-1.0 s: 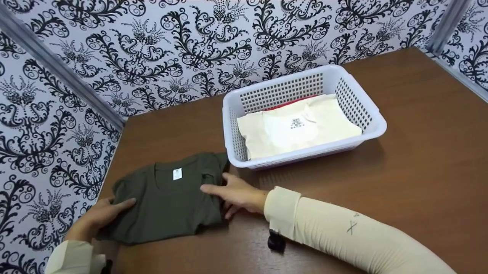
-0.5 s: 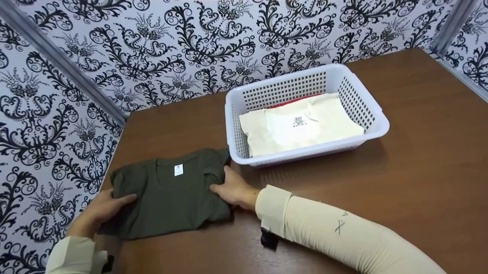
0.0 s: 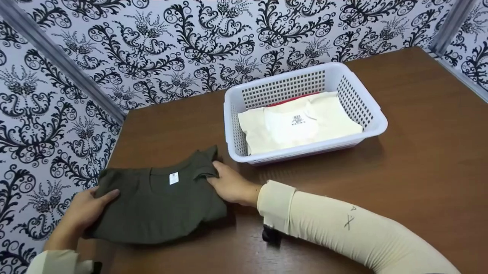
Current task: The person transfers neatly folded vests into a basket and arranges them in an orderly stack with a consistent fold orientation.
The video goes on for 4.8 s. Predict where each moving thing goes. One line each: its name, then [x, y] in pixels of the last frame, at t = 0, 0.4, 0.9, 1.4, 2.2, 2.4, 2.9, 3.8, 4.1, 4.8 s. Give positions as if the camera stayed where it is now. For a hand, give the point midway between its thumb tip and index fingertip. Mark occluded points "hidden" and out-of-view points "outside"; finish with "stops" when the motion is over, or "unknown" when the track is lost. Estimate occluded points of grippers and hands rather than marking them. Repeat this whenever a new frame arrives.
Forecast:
folded dark green vest: [160, 204] [153, 206] [184, 151] [241, 128] [295, 119] [300, 123] stops
left hand: [117, 193] [108, 184] [122, 148] [184, 113] [246, 102] [252, 109] [255, 114] [253, 109] [262, 124] [268, 133]
right hand: [211, 171] [197, 171] [248, 108] [301, 81] [349, 81] [348, 86] [352, 98] [341, 79] [337, 81] [325, 119]

